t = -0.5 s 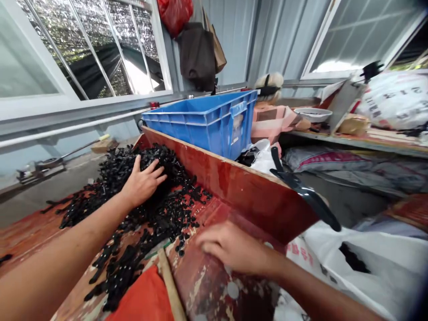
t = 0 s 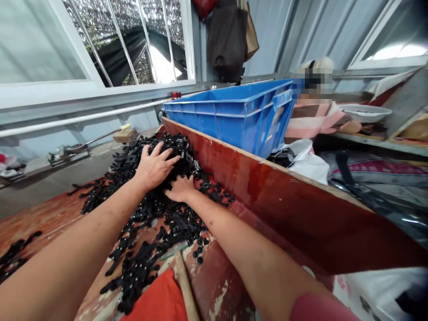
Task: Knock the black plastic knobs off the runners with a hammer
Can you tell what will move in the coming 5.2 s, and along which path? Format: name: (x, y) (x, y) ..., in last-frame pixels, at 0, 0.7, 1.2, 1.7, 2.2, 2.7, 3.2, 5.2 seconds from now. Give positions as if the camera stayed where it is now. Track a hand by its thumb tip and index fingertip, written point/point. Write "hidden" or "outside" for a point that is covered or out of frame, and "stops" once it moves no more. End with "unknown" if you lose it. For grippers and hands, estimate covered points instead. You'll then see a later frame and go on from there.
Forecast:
heap of black plastic runners: (154, 183) (149, 196) stops
right hand: (164, 191)/(169, 183) (230, 213)/(222, 203) outside/(178, 298) outside unknown

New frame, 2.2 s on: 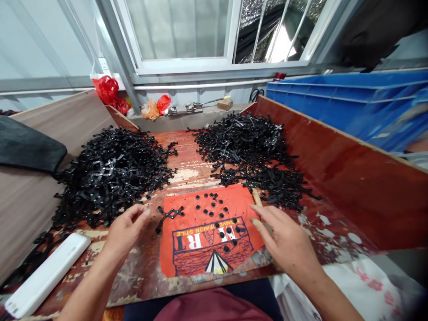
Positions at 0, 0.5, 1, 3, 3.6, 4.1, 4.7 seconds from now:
wooden-handled hammer: (264, 220) (264, 220) (264, 220) (239, 273) (264, 221) (251, 225) (245, 222)
black plastic runner with knobs: (169, 216) (165, 213) (167, 225) (164, 213) (185, 207) stops
left hand: (153, 212)/(148, 219) (170, 257)/(176, 250) (169, 212)/(167, 217) (187, 225)/(183, 225) (205, 201)/(194, 211) stops
right hand: (259, 219)/(251, 208) (177, 211)/(170, 214) (205, 250)/(198, 230) (271, 282)/(251, 267) (275, 239)/(272, 248) (261, 235)/(254, 241) (258, 233)/(254, 237)

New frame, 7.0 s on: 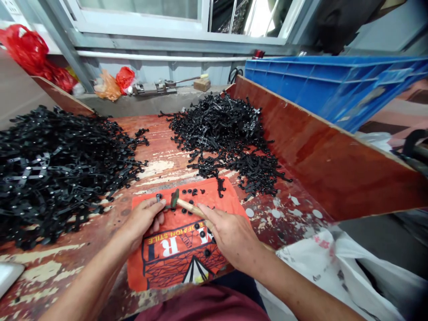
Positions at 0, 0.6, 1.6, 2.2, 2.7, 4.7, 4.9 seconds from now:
wooden-handled hammer: (194, 210) (191, 209) (221, 200) (193, 218) (173, 221) (214, 203) (212, 200)
black plastic runner with knobs: (159, 203) (158, 205) (148, 221) (154, 215) (156, 231) (161, 195) (161, 195)
left hand: (171, 202)/(162, 213) (170, 204)/(163, 214) (152, 206)/(158, 209) (142, 207)/(147, 199) (140, 236)/(136, 222) (175, 190)/(166, 198) (176, 191)/(166, 199)
right hand: (210, 223)/(194, 204) (208, 221)/(194, 201) (231, 213)/(221, 193) (196, 239)/(196, 236) (188, 242)/(193, 248) (224, 212)/(214, 208) (220, 208)/(209, 196)

